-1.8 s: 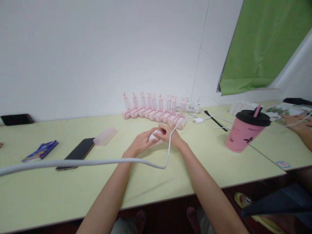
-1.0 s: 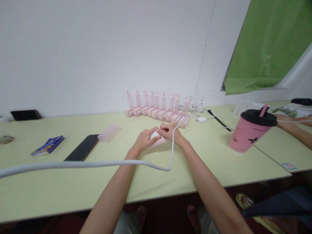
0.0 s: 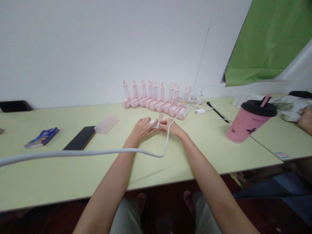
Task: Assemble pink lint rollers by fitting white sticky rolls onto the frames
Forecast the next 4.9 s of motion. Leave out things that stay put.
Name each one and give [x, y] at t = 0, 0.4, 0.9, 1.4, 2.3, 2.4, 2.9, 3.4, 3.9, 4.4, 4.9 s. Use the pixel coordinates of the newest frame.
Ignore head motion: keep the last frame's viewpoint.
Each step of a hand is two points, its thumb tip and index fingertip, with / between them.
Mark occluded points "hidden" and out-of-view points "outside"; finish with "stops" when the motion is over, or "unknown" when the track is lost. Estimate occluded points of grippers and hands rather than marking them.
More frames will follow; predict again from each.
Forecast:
white sticky roll: [154, 124] [155, 126] [156, 127] [140, 111] [152, 121] [152, 121] [152, 123] [152, 125] [143, 118] stops
pink lint roller frame: [154, 129] [161, 127] [157, 131] [152, 123] [159, 122] [160, 122] [160, 122] [160, 123] [152, 123] [151, 120] [151, 120]
left hand: [157, 130]/[157, 122] [159, 131]/[157, 122] [159, 132]/[159, 122] [145, 113]/[140, 106] [158, 125]/[154, 117] [158, 125]/[154, 117] [157, 126]/[154, 118] [157, 129]/[155, 121] [149, 121]/[144, 115] [138, 111]/[138, 112] [138, 112]/[140, 114]
right hand: [159, 127]/[158, 129] [160, 128]/[156, 127] [161, 127]/[156, 125] [162, 126]/[159, 123] [157, 121]/[157, 118] [156, 121]/[155, 117] [155, 125]/[153, 118] [156, 128]/[153, 121] [157, 130]/[154, 126] [152, 126]/[152, 117] [155, 125]/[152, 118]

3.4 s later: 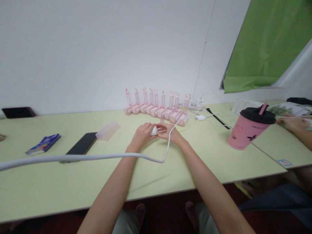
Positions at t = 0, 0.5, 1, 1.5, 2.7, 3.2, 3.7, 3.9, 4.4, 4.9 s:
white sticky roll: [154, 131] [145, 125] [146, 125] [146, 126] [141, 126] [146, 134] [141, 136] [141, 136] [146, 134] [150, 133]
pink lint roller frame: [161, 130] [154, 130] [151, 127] stops
left hand: [158, 136]/[156, 127] [151, 127]/[146, 121] [141, 118]/[140, 119] [141, 119]/[142, 120] [136, 117]/[137, 119] [153, 138]/[149, 131] [130, 118]/[133, 119] [121, 117]/[125, 118] [151, 138]/[149, 130] [157, 130]/[153, 122]
right hand: [158, 134]/[155, 127] [158, 137]/[156, 132] [154, 133]/[153, 123] [156, 132]/[154, 124] [160, 130]/[157, 121] [159, 137]/[154, 132] [166, 127]/[165, 126] [166, 127]/[164, 122] [160, 138]/[160, 133] [161, 125]/[162, 121]

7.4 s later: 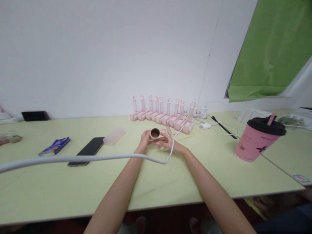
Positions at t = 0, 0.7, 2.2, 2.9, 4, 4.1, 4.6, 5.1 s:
white sticky roll: [155, 135] [161, 136] [162, 137] [159, 136] [144, 136] [145, 136] [155, 138] [162, 133]
round pink end cap: hidden hidden [163, 132] [163, 134] hidden hidden [164, 138] [153, 132]
left hand: [154, 130]/[155, 132] [158, 135]/[162, 129] unknown
right hand: [157, 145]/[154, 134] [160, 140]/[160, 131] [163, 132]/[162, 122] [162, 131]/[156, 129] [171, 139]/[171, 132] [171, 138]/[172, 132] [164, 137]/[164, 131] [165, 136]/[165, 129]

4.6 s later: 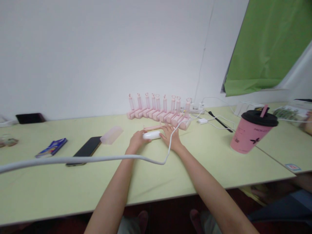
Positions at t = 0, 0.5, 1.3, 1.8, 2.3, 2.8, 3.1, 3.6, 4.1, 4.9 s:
white sticky roll: [152, 135] [158, 130] [157, 132] [162, 128] [165, 131] [169, 130] [169, 124] stops
pink lint roller frame: [152, 127] [152, 127] [152, 127] [161, 134] [158, 136] [163, 136] [162, 127] [165, 127] [164, 129] [165, 131]
round pink end cap: [160, 135] [149, 129] hidden hidden [157, 133] [159, 131] [158, 123] [155, 120] [157, 119] [158, 121]
left hand: [150, 140]/[147, 133] [153, 131]/[149, 122] [148, 129]/[143, 123] [156, 134]/[154, 129] [160, 138]/[158, 129] [160, 135]/[158, 126] [158, 126]/[155, 118] [154, 122]/[152, 118] [153, 122]/[152, 120] [157, 124]/[153, 114]
right hand: [161, 134]/[160, 128] [162, 133]/[162, 125] [162, 135]/[160, 126] [167, 131]/[166, 123] [169, 134]/[168, 126] [172, 133]/[170, 126] [172, 129]/[170, 121] [169, 127]/[168, 120] stops

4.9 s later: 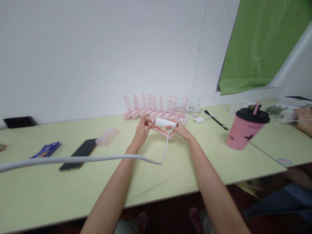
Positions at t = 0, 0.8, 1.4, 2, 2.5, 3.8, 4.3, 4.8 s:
white sticky roll: [165, 124] [164, 125] [162, 132] [156, 129] [161, 132] [164, 134] [162, 131] [160, 129]
pink lint roller frame: [160, 131] [161, 134] [162, 144] [157, 143] [162, 145] [166, 149] [166, 141] [164, 135]
left hand: [153, 125]/[149, 115] [158, 135]/[157, 127] [169, 140]/[164, 122] [163, 138]/[154, 123] [168, 141]/[162, 127] [172, 144]/[166, 132] [166, 139]/[161, 124] [165, 135]/[153, 117]
right hand: [167, 127]/[167, 121] [167, 122]/[171, 117] [161, 126]/[160, 123] [161, 125]/[158, 124] [164, 126]/[160, 126] [169, 127]/[166, 128] [164, 123]/[161, 125] [166, 122]/[162, 122]

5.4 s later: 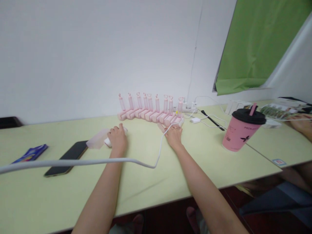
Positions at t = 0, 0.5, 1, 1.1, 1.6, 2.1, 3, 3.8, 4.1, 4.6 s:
pink lint roller frame: [130, 140] [109, 143] stops
translucent pink roller handle: [161, 128] [155, 129] [149, 131] [151, 130] [156, 132] [155, 135] [159, 141] [161, 141] stops
small pink handle ring: hidden [171, 129] [165, 131] [163, 126] [159, 126] [161, 133] [163, 139] [164, 140] hidden hidden
left hand: [125, 134]/[122, 126] [146, 135]/[142, 130] [147, 134]/[149, 129] [150, 134]/[151, 128] [156, 136]/[156, 133] [156, 138]/[155, 135] [158, 143]/[157, 141] [163, 144]/[158, 143] stops
right hand: [166, 133]/[166, 130] [149, 143]/[148, 141] [166, 131]/[165, 130] [161, 128]/[161, 127] [158, 126]/[157, 126] [158, 132]/[157, 130] [159, 145]/[162, 144] [162, 140]/[165, 140] [163, 142]/[165, 140] [164, 141]/[165, 140]

